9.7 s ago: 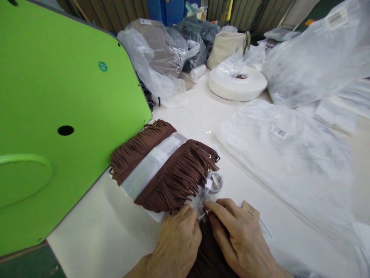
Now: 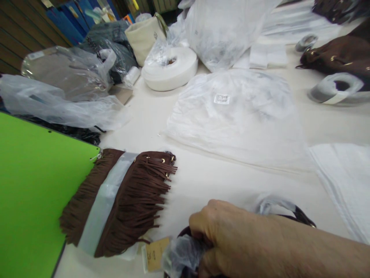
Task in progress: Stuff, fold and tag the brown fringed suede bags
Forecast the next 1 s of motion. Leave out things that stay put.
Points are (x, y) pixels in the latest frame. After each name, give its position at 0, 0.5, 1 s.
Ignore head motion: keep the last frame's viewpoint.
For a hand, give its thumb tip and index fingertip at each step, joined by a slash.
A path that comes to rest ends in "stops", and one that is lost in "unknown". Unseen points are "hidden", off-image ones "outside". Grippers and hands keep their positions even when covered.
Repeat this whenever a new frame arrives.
brown fringed suede bag: (223, 266) (231, 268) (243, 250)
right hand: (203, 277)/(200, 252) (207, 272)/(205, 268) (212, 206)/(220, 216)

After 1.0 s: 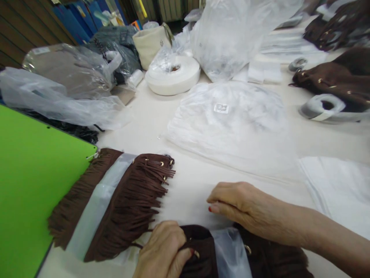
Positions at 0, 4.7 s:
brown fringed suede bag: (237, 255) (118, 179)
right hand: (210, 210)/(216, 221) (127, 121)/(135, 119)

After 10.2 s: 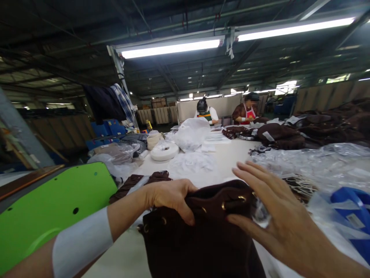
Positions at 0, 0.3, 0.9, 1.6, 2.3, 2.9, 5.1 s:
brown fringed suede bag: (199, 236) (203, 238) (203, 233) (199, 231) (202, 234) (188, 227) (195, 242)
left hand: (192, 224)/(207, 215) (199, 217)/(212, 212) (190, 213)/(202, 220) (190, 219)/(189, 211) (197, 212)/(201, 213) (185, 212)/(193, 212) (196, 230)/(210, 212)
right hand: (240, 217)/(238, 183) (230, 208)/(230, 205) (231, 236)/(224, 229) (224, 233)/(226, 233) (233, 224)/(232, 190) (257, 230)/(257, 226) unknown

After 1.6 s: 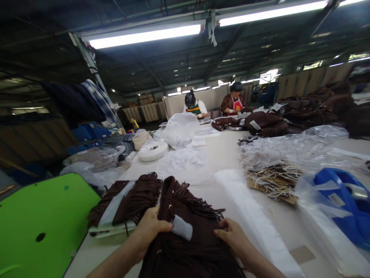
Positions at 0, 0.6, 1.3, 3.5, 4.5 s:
brown fringed suede bag: (188, 236) (188, 244) (169, 243) (183, 250) (176, 242)
left hand: (175, 228)/(175, 217) (180, 220)/(185, 221) (165, 224)/(176, 221) (184, 236)/(199, 213) (182, 197)/(191, 183)
right hand: (215, 231)/(218, 230) (221, 225)/(219, 189) (245, 235)/(244, 227) unknown

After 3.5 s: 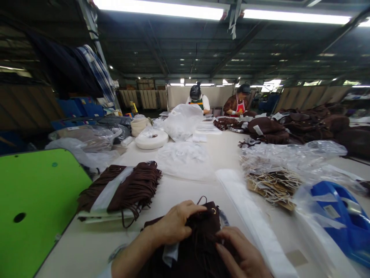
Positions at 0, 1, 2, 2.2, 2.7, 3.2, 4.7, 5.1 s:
brown fringed suede bag: (188, 247) (185, 240) (192, 255) (186, 254) (188, 254) (191, 257) (173, 252) (179, 250)
left hand: (189, 233)/(205, 211) (193, 192)/(201, 179) (218, 195)/(213, 203) (210, 186)/(210, 194) (198, 225)/(208, 221) (212, 214)/(212, 218) (127, 247)/(118, 263) (170, 244)/(173, 240)

